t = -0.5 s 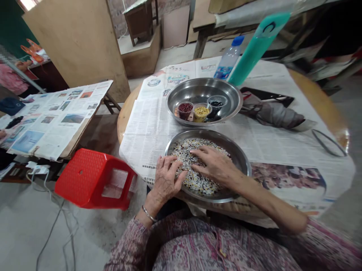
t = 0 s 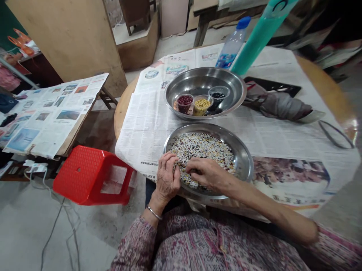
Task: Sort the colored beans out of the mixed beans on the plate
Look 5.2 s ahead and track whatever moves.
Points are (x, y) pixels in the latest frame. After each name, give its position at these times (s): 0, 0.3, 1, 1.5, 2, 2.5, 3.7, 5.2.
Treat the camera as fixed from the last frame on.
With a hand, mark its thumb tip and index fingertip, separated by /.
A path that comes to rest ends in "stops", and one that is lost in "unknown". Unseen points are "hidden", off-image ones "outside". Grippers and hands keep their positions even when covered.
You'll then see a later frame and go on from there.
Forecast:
right hand: (190, 172)/(187, 176) (186, 163)/(181, 166) (200, 162)/(195, 157) (178, 167)/(173, 170) (198, 149)/(196, 152) (196, 160)/(189, 160) (180, 151)/(178, 150) (210, 141)/(204, 138)

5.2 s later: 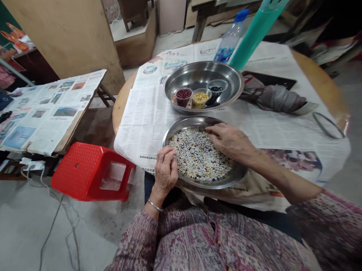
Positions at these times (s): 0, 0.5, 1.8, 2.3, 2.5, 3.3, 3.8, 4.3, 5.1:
left hand: (174, 159)/(179, 154) (174, 159)/(178, 156) (173, 159)/(177, 155) (173, 159)/(178, 155) (173, 159)/(178, 156) (172, 160)/(178, 157) (172, 161)/(178, 157) (171, 161)/(172, 149) (171, 160)/(174, 150)
right hand: (209, 134)/(202, 131) (179, 165)/(173, 166) (185, 145)/(181, 141) (203, 146)/(197, 147) (198, 140)/(194, 136) (210, 165)/(202, 168) (191, 153)/(186, 155) (177, 146)/(175, 147) (200, 145)/(191, 146)

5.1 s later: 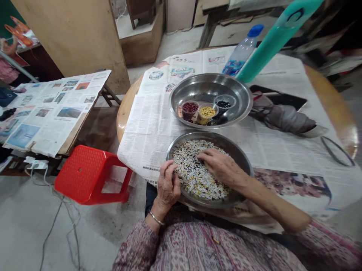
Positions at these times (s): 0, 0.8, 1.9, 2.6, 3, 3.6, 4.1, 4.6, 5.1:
right hand: (204, 160)/(195, 160) (211, 187)/(202, 189) (202, 185)/(198, 189) (201, 168)/(197, 158) (196, 181)/(191, 184) (194, 155)/(192, 147) (197, 165)/(193, 165) (197, 174)/(192, 174) (212, 184)/(205, 188)

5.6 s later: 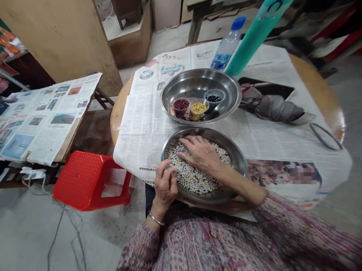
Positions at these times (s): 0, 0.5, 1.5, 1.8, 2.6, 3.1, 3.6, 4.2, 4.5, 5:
left hand: (171, 174)/(177, 170) (171, 174)/(175, 171) (171, 175)/(176, 171) (171, 175)/(176, 171) (171, 175)/(176, 172) (170, 175)/(176, 171) (170, 175)/(176, 171) (170, 173)/(175, 170) (174, 172)/(177, 167) (193, 163)/(194, 147)
right hand: (178, 152)/(179, 141) (204, 163)/(202, 168) (195, 186)/(190, 190) (196, 160)/(195, 163) (206, 173)/(200, 175) (185, 164)/(176, 159) (183, 168)/(180, 171) (214, 157)/(207, 157) (208, 169)/(199, 167) (223, 173)/(216, 173)

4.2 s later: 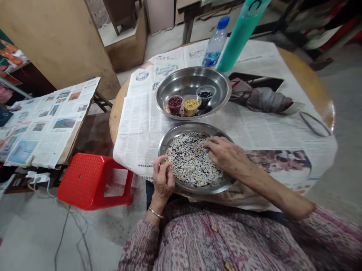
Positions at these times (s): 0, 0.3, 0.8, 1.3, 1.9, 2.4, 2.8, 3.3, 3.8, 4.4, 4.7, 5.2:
left hand: (167, 168)/(172, 165) (170, 167)/(173, 162) (190, 158)/(189, 142) (201, 162)/(208, 161) (203, 147)/(203, 144) (203, 176)/(206, 169) (195, 157)/(189, 143) (198, 159)/(205, 156) (194, 147)/(198, 143) (204, 159)/(207, 158) (199, 150)/(198, 139) (209, 161)/(213, 161)
right hand: (209, 150)/(203, 151) (204, 162)/(195, 161) (217, 165)/(211, 165) (224, 164)/(214, 161) (225, 160)/(220, 156) (224, 161)/(219, 157) (224, 161)/(219, 156) (223, 161)/(218, 157) (224, 161)/(220, 156) (224, 161)/(219, 156) (223, 161)/(219, 156) (229, 160)/(223, 158)

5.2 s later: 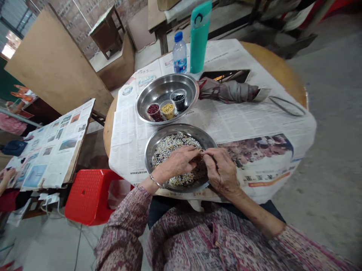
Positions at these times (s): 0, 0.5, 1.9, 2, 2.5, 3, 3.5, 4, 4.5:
left hand: (194, 160)/(198, 160) (178, 159)/(175, 148) (190, 161)/(186, 148) (189, 158)/(190, 150) (183, 170)/(189, 172) (186, 166)/(189, 155) (169, 160)/(174, 161) (172, 161)/(176, 155) (185, 154)/(191, 151)

